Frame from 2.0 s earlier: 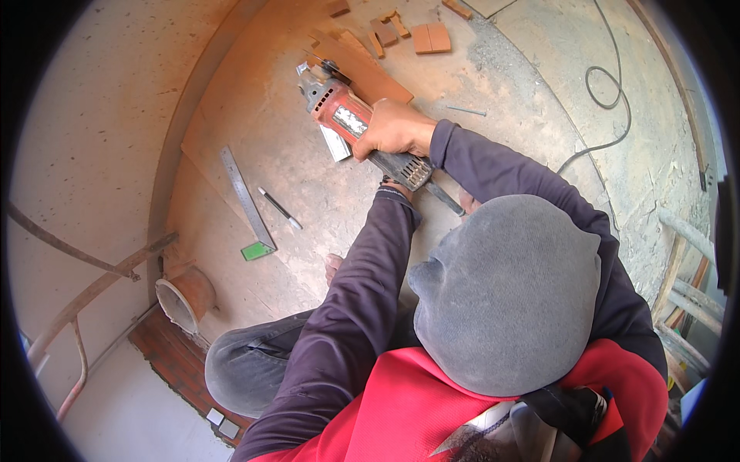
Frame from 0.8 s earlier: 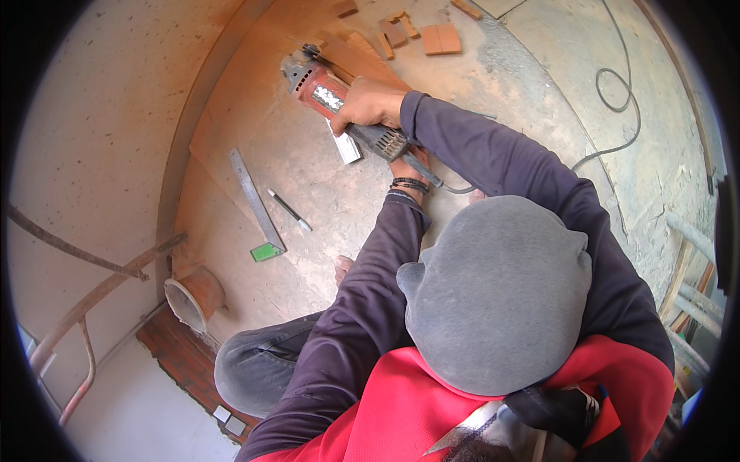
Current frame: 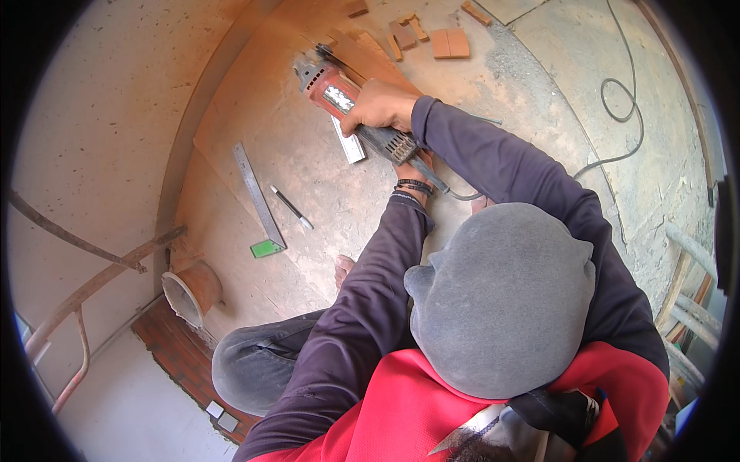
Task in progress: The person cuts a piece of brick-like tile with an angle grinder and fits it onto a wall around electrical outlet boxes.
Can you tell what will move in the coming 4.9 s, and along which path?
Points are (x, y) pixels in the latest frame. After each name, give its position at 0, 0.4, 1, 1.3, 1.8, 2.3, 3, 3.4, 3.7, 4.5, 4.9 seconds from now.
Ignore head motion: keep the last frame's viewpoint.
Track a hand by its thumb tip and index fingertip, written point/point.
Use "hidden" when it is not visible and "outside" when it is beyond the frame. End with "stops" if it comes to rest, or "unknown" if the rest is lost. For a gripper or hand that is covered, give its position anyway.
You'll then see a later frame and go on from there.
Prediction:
red and grey angle grinder: (347, 106) (349, 106) (355, 108) (353, 113) (356, 113) (361, 115) (366, 118) (366, 119) (364, 120) (388, 75) (470, 32)
long notched terracotta tile: (361, 75) (363, 74) (368, 74) (364, 77) (368, 75) (370, 76) (372, 78) (371, 78) (370, 78) (380, 88) (368, 73)
left hand: (392, 138)/(405, 128) (391, 138)/(406, 128) (391, 138)/(407, 130) (390, 137)/(407, 131) (394, 137)/(411, 133) (398, 136)/(414, 133) (399, 137)/(416, 136) (400, 135)/(417, 136) (400, 133)/(417, 134) (404, 115)/(417, 122) (387, 119)/(377, 121)
right hand: (345, 136)/(358, 125) (348, 137)/(359, 125) (351, 139)/(365, 128) (353, 144)/(367, 133) (355, 144)/(369, 134) (360, 148)/(375, 137) (366, 152)/(379, 141) (368, 154)/(379, 142) (367, 157)/(378, 144) (389, 119)/(388, 100) (464, 64)/(457, 50)

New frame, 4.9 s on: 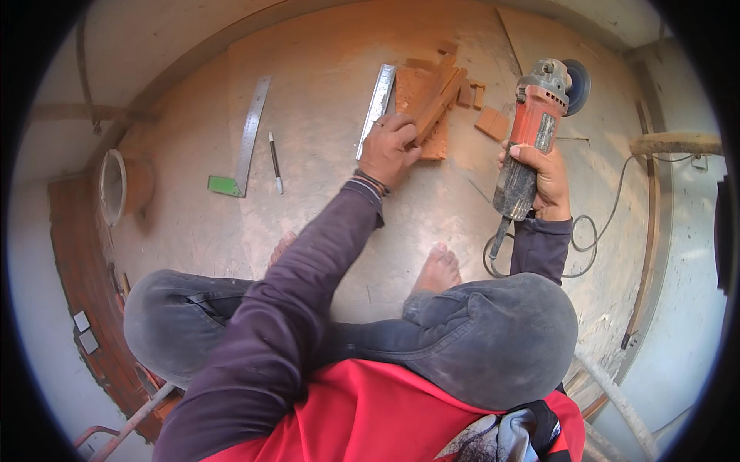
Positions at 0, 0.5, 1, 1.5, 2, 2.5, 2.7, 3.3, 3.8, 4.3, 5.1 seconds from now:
red and grey angle grinder: (533, 132) (521, 145) (511, 146) (432, 134) (421, 130) (420, 133) (421, 133) (420, 135) (420, 136) (421, 139) (525, 172)
long notched terracotta tile: (431, 99) (426, 104) (428, 113) (402, 106) (440, 114) (441, 112) (441, 113) (442, 114) (442, 116) (443, 118) (435, 114)
left hand: (417, 144)/(410, 140) (395, 145)/(404, 137) (424, 160)/(408, 124) (403, 157)/(409, 135) (410, 159)/(416, 136) (413, 158)/(421, 137) (412, 155)/(420, 139) (407, 152)/(418, 136) (406, 150)/(415, 135) (408, 153)/(415, 135) (407, 89)/(455, 72)
right hand: (513, 149)/(511, 135) (504, 161)/(502, 149) (490, 160)/(489, 151) (417, 162)/(428, 157) (402, 158)/(412, 157) (403, 159)/(412, 158) (402, 158)/(411, 158) (402, 160)/(410, 159) (401, 163)/(410, 162) (401, 166)/(411, 165) (502, 177)/(505, 177)

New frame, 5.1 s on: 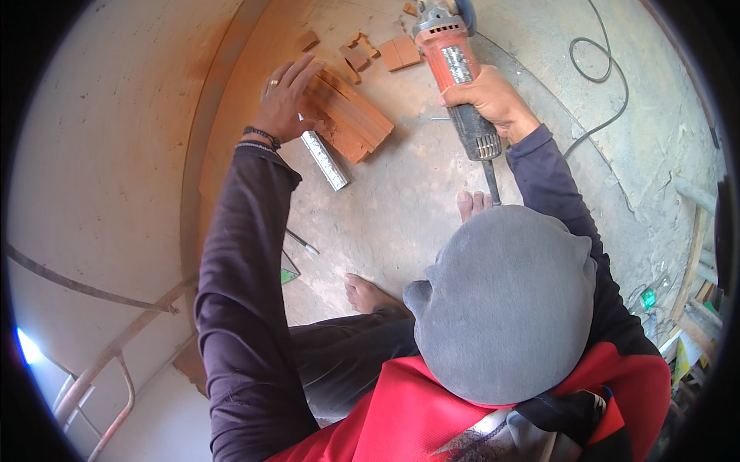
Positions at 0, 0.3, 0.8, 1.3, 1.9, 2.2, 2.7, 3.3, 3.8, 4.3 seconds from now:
red and grey angle grinder: (456, 72) (470, 71) (413, 77) (357, 124) (388, 101) (360, 127) (349, 143) stops
long notched terracotta tile: (350, 106) (348, 112) (345, 94) (353, 75) (346, 105) (353, 75) (346, 80) stops
left hand: (314, 113)/(320, 65) (312, 115)/(328, 76) (350, 120)/(310, 114) (340, 126)/(312, 117) (338, 134)/(319, 126) (325, 127)/(312, 125) (320, 129)/(306, 126) stops
right hand: (439, 100)/(446, 94) (455, 94)/(463, 94) (411, 112)/(415, 98) (367, 153)/(375, 138) (392, 141)/(389, 119) (371, 163)/(375, 141) (362, 179)/(368, 154) (365, 182)/(371, 161) stops

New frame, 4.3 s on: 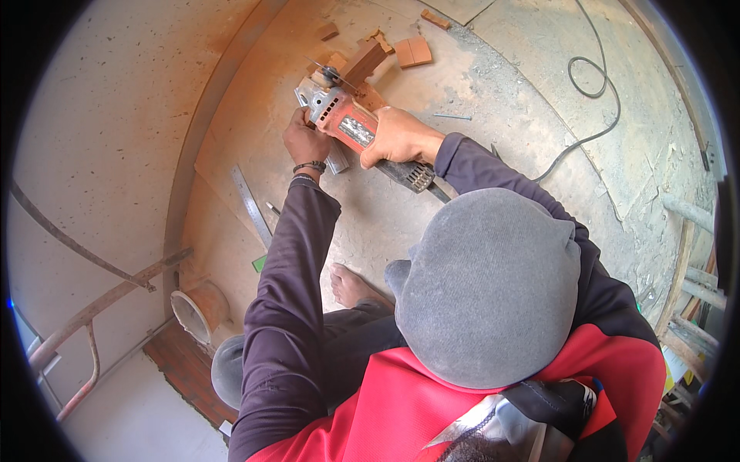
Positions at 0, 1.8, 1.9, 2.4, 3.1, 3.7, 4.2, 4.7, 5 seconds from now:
red and grey angle grinder: (355, 131) (352, 127) (353, 127) (357, 120) (412, 69) (375, 88) (377, 92) stops
long notched terracotta tile: (357, 72) (356, 72) (357, 72) (359, 68) (304, 66) (307, 74) (312, 71) stops
left hand: (327, 113)/(312, 110) (327, 113)/(312, 109) (328, 113)/(313, 109) (330, 111)/(317, 108) (276, 70)/(264, 68) (286, 67)/(273, 57) (290, 61)/(280, 53) stops
right hand: (368, 164)/(377, 147) (361, 162)/(372, 144) (362, 162)/(372, 144) (367, 154)/(373, 135) (430, 96)/(392, 79) (402, 91)/(352, 98) (404, 93)/(354, 100) unknown

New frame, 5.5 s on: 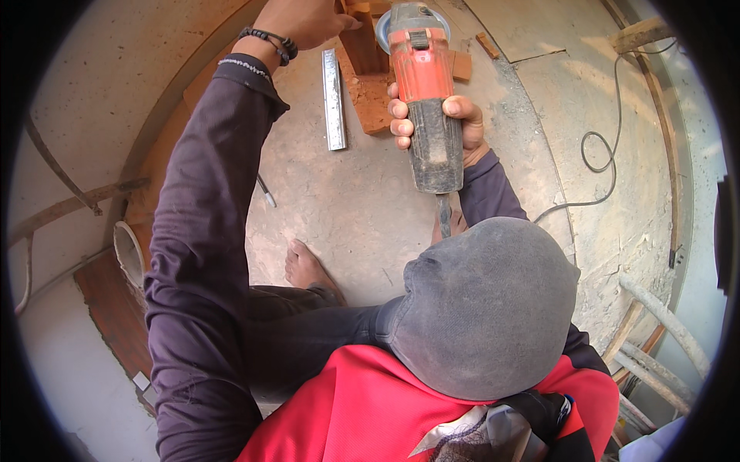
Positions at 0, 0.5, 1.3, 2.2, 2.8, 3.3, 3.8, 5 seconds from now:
red and grey angle grinder: (424, 90) (490, 91) (489, 97) (543, 79) (534, 51) (543, 47) hidden hidden
long notched terracotta tile: (363, 42) (371, 108) (380, 101) (379, 103) (357, 99) (254, 134) (197, 231) (150, 294)
left hand: (352, 22)/(342, 9) (376, 154)/(378, 139) (454, 145)/(427, 95) (406, 143)/(363, 119) (381, 133)/(349, 126) (252, 185)/(230, 148) (199, 247)/(191, 229) (195, 373)/(201, 350)
right hand: (454, 104)/(394, 88) (506, 106)/(461, 79) (483, 122)/(466, 98) (527, 92)/(539, 88) (521, 66)/(547, 57) (531, 62)/(557, 47) outside (149, 282)/(149, 277)

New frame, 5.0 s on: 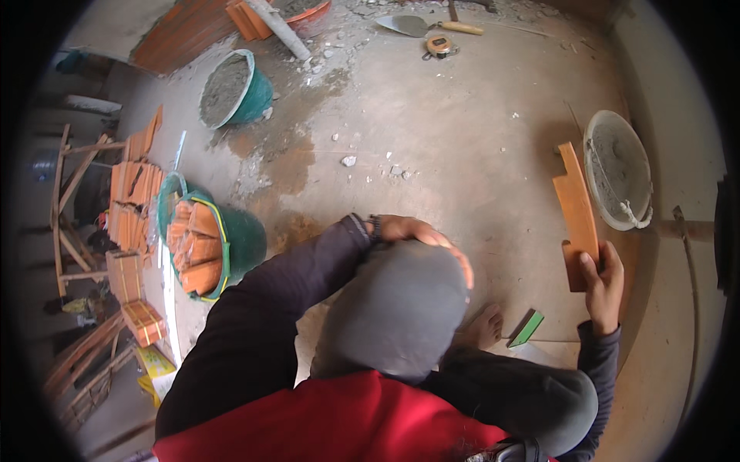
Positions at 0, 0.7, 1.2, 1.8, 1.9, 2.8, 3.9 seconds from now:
long notched terracotta tile: (577, 217) (555, 102) (572, 76) outside outside outside outside
left hand: (438, 249)/(459, 287) (392, 252)/(400, 243) (444, 74)/(448, 106) (440, 1)/(468, 23) (433, 2)/(457, 21) outside outside
right hand: (583, 255)/(586, 247) (563, 130)/(550, 130) (587, 104)/(581, 116) outside outside outside outside

